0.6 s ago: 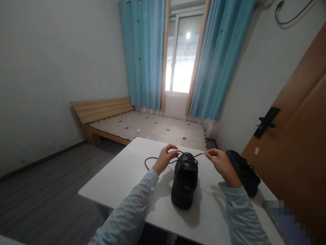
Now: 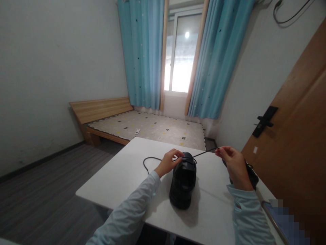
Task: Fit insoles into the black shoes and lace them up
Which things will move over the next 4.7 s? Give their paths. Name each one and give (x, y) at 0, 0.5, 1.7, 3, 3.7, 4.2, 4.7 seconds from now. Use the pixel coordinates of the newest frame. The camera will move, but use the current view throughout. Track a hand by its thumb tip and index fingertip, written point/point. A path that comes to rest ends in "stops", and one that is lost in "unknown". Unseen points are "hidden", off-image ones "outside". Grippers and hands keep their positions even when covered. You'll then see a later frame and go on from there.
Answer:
left hand: (182, 158)/(183, 157) (192, 170)/(203, 169) (190, 170)/(193, 166) (191, 167)/(192, 166) (189, 162)/(190, 162) (184, 153)/(183, 155) (177, 149)/(175, 151)
right hand: (219, 148)/(220, 149) (227, 146)/(227, 147) (205, 157)/(201, 156) (193, 164)/(193, 166) (196, 163)/(193, 160) (199, 163)/(198, 163) (198, 167)/(199, 167)

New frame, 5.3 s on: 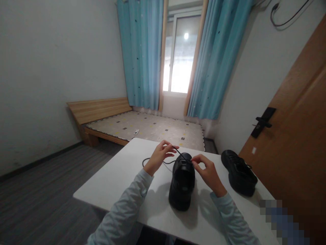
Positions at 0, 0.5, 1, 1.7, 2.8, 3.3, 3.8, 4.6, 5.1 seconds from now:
black shoelace: (182, 157) (178, 158) (179, 161) (179, 162) (182, 161) (182, 161) (180, 161) (176, 161) (176, 161)
left hand: (172, 144)/(171, 147) (178, 151)/(177, 152) (177, 163)/(177, 163) (177, 164)/(178, 163) (180, 161)/(181, 159) (179, 163)/(179, 163) (172, 158)/(171, 158) (145, 169)/(147, 166) (145, 174)/(148, 170)
right hand: (193, 162)/(192, 162) (185, 167)/(179, 163) (183, 166)/(183, 167) (182, 166)/(181, 167) (186, 167)/(186, 170) (190, 175)/(192, 178) (192, 180)/(193, 184) (195, 166)/(196, 168) (200, 162)/(198, 163)

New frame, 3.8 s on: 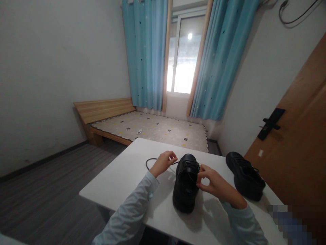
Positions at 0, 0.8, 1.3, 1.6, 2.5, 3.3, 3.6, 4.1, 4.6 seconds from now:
black shoelace: (185, 163) (181, 162) (181, 163) (181, 163) (197, 162) (201, 164) stops
left hand: (177, 159)/(176, 160) (149, 170)/(152, 166) (149, 175)/(152, 171) (153, 163)/(155, 163) (200, 156)/(201, 157) (207, 163)/(207, 161) (201, 166)/(201, 165) (199, 168)/(200, 167) (198, 167)/(199, 167)
right hand: (197, 183)/(199, 187) (201, 168)/(201, 171) (206, 164)/(204, 166) (206, 164)/(204, 166) (207, 161)/(204, 160) (207, 163)/(207, 165) (206, 166)/(207, 168) (205, 167)/(205, 168) (204, 167)/(209, 168)

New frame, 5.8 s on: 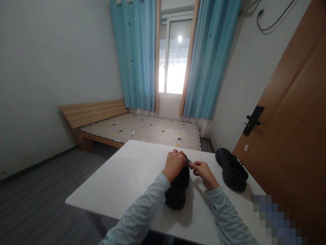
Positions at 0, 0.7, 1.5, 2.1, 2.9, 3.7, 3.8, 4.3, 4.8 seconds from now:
black shoelace: (188, 161) (188, 159) (182, 158) (178, 155) (173, 158) (170, 161) (170, 161) (173, 162) (174, 163)
left hand: (186, 164)/(186, 164) (184, 159)/(183, 158) (170, 145)/(171, 146) (160, 132)/(160, 136) (163, 138)/(163, 141) (171, 160)/(172, 160) (171, 160)/(172, 161) stops
right hand: (189, 164)/(191, 168) (190, 160)/(192, 162) (195, 159)/(198, 161) (190, 164)/(191, 166) (186, 162)/(182, 157) (180, 167)/(174, 164) (180, 165)/(174, 163) (179, 159)/(178, 162) (177, 162)/(176, 162)

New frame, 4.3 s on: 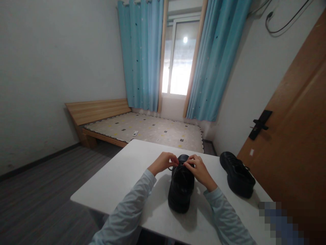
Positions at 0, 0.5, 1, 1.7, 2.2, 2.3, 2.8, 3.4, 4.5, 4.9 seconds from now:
black shoelace: (178, 165) (179, 165) (179, 165) (182, 164) (187, 163) (187, 163) (188, 164) (192, 164) stops
left hand: (178, 165)/(178, 164) (177, 165)/(178, 165) (177, 165)/(178, 165) (179, 164)/(178, 165) (181, 161)/(178, 159) (181, 161)/(178, 158) (181, 163)/(177, 159) (183, 163)/(182, 161) (187, 171)/(190, 169) (187, 171)/(190, 169)
right hand: (185, 163)/(183, 165) (182, 165)/(181, 165) (183, 165)/(181, 166) (186, 165)/(185, 166) (195, 160)/(196, 163) (197, 160)/(197, 163) (201, 161)/(200, 163) (212, 160)/(212, 161) (199, 164)/(200, 166) (197, 169)/(195, 168)

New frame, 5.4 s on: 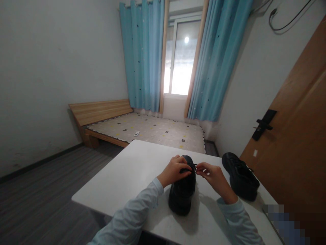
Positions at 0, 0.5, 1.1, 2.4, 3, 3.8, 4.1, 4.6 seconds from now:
black shoelace: (194, 166) (194, 167) (193, 166) (187, 168) (186, 166) (186, 168) stops
left hand: (191, 173)/(192, 170) (191, 174)/(192, 172) (191, 173)/(191, 171) (182, 178)/(182, 176) (181, 160)/(181, 162) (183, 163)/(180, 165) (180, 162)/(178, 165) (179, 164)/(175, 166)
right hand: (197, 172)/(196, 170) (196, 173)/(195, 170) (194, 173)/(193, 162) (194, 174)/(195, 167) (194, 163)/(195, 165) (190, 164)/(195, 168) (193, 166)/(198, 169) (195, 170)/(199, 173)

